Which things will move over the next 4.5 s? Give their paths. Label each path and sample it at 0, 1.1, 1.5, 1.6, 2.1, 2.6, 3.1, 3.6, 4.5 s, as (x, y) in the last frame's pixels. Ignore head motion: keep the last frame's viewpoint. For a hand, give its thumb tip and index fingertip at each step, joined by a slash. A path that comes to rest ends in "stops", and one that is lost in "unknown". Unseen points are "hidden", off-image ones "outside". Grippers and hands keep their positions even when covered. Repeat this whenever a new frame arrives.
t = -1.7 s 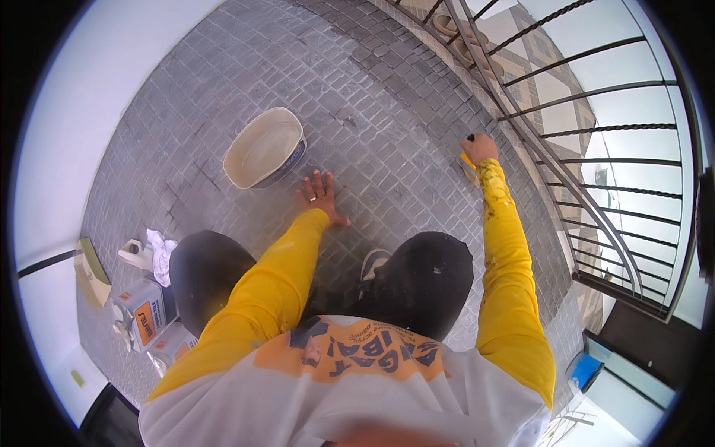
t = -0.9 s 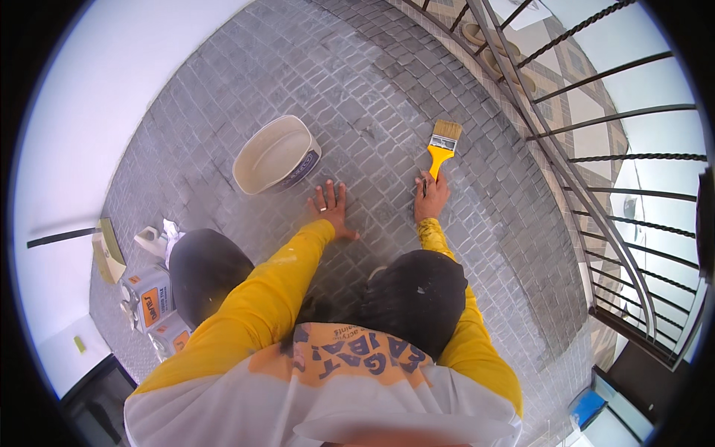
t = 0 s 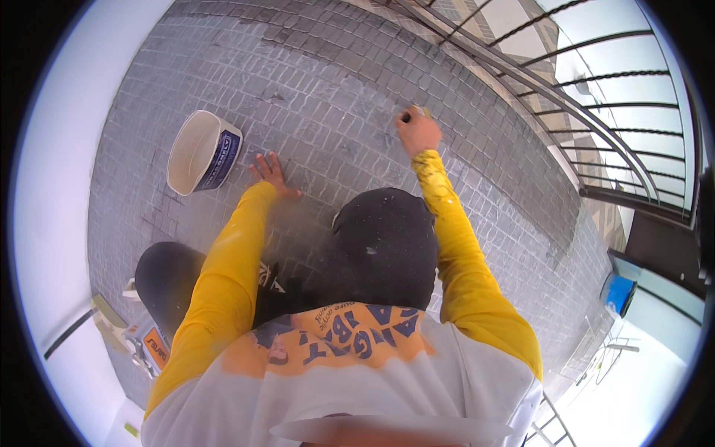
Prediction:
yellow-handled paintbrush: (413, 112) (379, 85) (449, 127) (407, 100) (247, 35) (267, 42) (279, 30) (391, 82) (413, 99)
right hand: (396, 116)/(403, 113) (394, 87)/(394, 82) (454, 122)/(452, 119) (403, 90)/(405, 90) (254, 27)/(256, 27) (274, 28)/(274, 26) (281, 17)/(283, 16) (403, 65)/(404, 70) (431, 100)/(430, 97)

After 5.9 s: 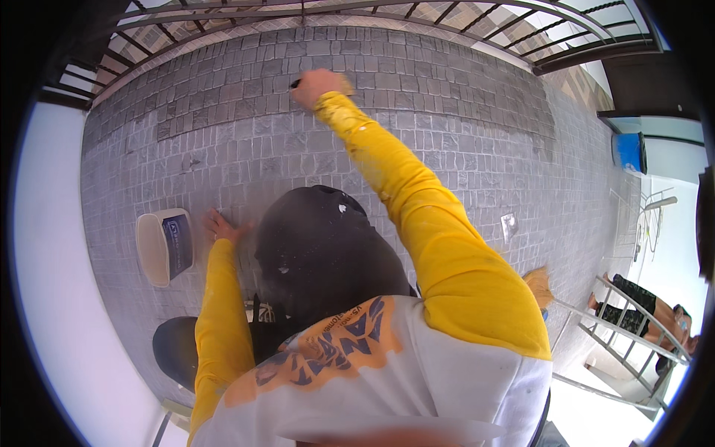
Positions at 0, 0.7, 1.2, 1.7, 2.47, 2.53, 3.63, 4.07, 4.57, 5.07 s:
yellow-handled paintbrush: (342, 84) (477, 107) (296, 58) (420, 79) (304, 64) (334, 62) (355, 110) stops
metal putty scraper: (508, 227) (508, 227) (508, 227) hidden hidden hidden (483, 214) (484, 206) (273, 141) (237, 138)
right hand: (301, 92)/(306, 84) (470, 89)/(476, 87) (311, 48)/(310, 49) (399, 60)/(410, 60) (295, 62)/(295, 60) (340, 68)/(340, 60) (469, 215)/(491, 206) (475, 219)/(493, 197) (313, 130)/(317, 125) (272, 126)/(287, 107)

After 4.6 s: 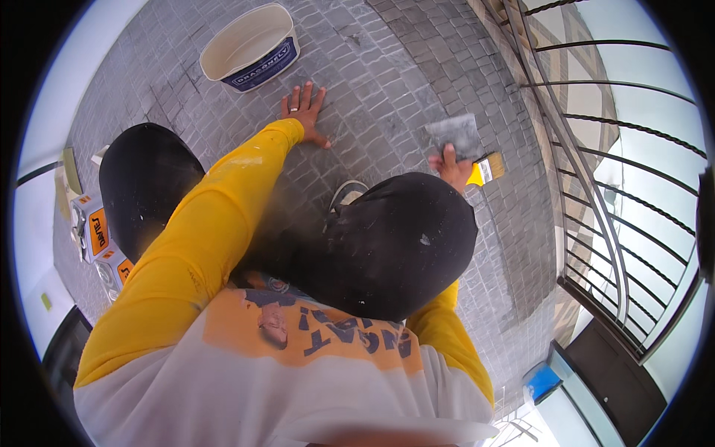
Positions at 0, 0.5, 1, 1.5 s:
metal putty scraper: (452, 136) (428, 90) (435, 79) (360, 147)
right hand: (450, 151)/(451, 148) (426, 104)/(446, 107) (426, 96)/(440, 94) (377, 151)/(384, 146)

